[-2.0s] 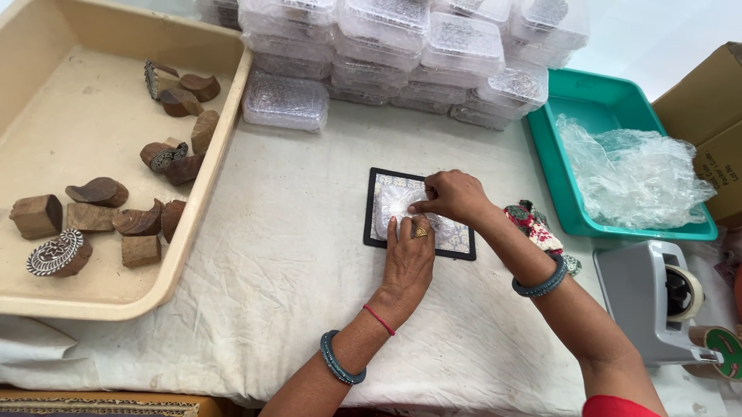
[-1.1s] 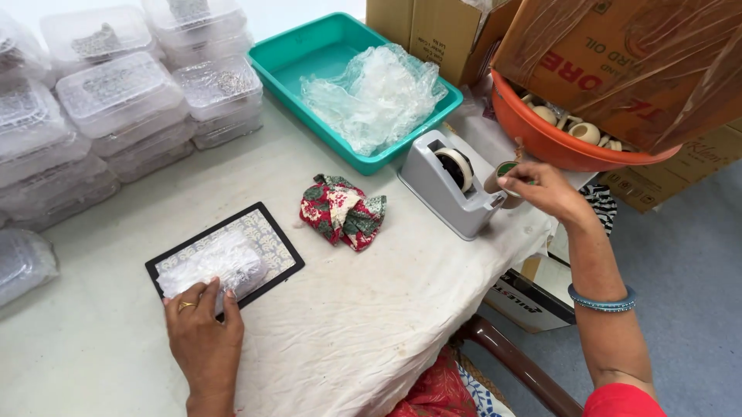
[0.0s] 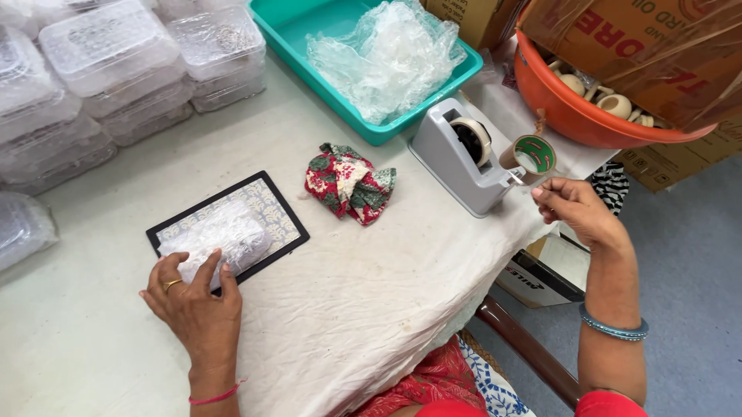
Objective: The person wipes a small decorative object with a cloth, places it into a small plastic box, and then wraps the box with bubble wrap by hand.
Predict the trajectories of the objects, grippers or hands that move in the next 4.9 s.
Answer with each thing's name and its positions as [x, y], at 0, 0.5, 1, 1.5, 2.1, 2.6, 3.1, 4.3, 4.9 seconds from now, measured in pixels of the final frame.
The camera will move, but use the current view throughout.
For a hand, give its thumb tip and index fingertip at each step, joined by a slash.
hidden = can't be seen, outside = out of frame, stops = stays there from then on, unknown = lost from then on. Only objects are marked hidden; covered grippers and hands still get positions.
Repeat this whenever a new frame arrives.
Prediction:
bubble-wrapped small plastic box: [216, 240] [217, 243] [215, 256] [205, 256] [220, 249] [218, 248] [223, 246] [212, 235] [176, 214]
strip of clear adhesive tape: [530, 185] [430, 205] [319, 227] [195, 251] [213, 243] hidden hidden hidden hidden
left hand: [229, 271]/[223, 260] [222, 273]/[216, 258] [219, 280]/[216, 260] [219, 280]/[215, 260] [221, 280]/[220, 258] [221, 277]/[221, 255] [176, 264]/[167, 252] [184, 269]/[165, 252] [144, 261]/[141, 252]
right hand: [536, 193]/[535, 201] [541, 192]/[554, 197] [290, 270]/[304, 257] [184, 247]/[203, 243] [207, 235]/[218, 228] [223, 239]/[247, 209] [261, 216]/[272, 203] [249, 256]/[222, 189] [211, 239]/[188, 170]

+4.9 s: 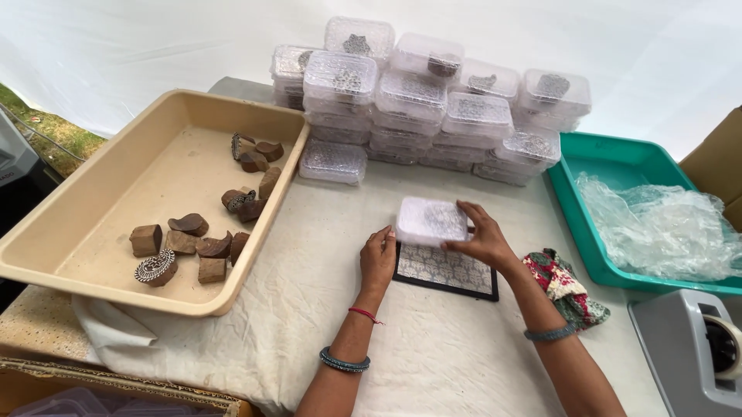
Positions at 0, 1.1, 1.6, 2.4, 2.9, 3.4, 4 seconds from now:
bubble-wrapped small plastic box: [431, 221] [495, 128] [507, 78] [490, 87] [520, 85] [557, 140] [521, 195]
left hand: [393, 233]/[391, 227] [397, 242]/[395, 238] [397, 243]/[395, 240] stops
right hand: [440, 249]/[457, 202] [503, 152]/[530, 117] [505, 96]/[539, 77] [498, 109]/[518, 80] [527, 106]/[548, 76] [568, 159]/[587, 133] [529, 214]/[543, 186]

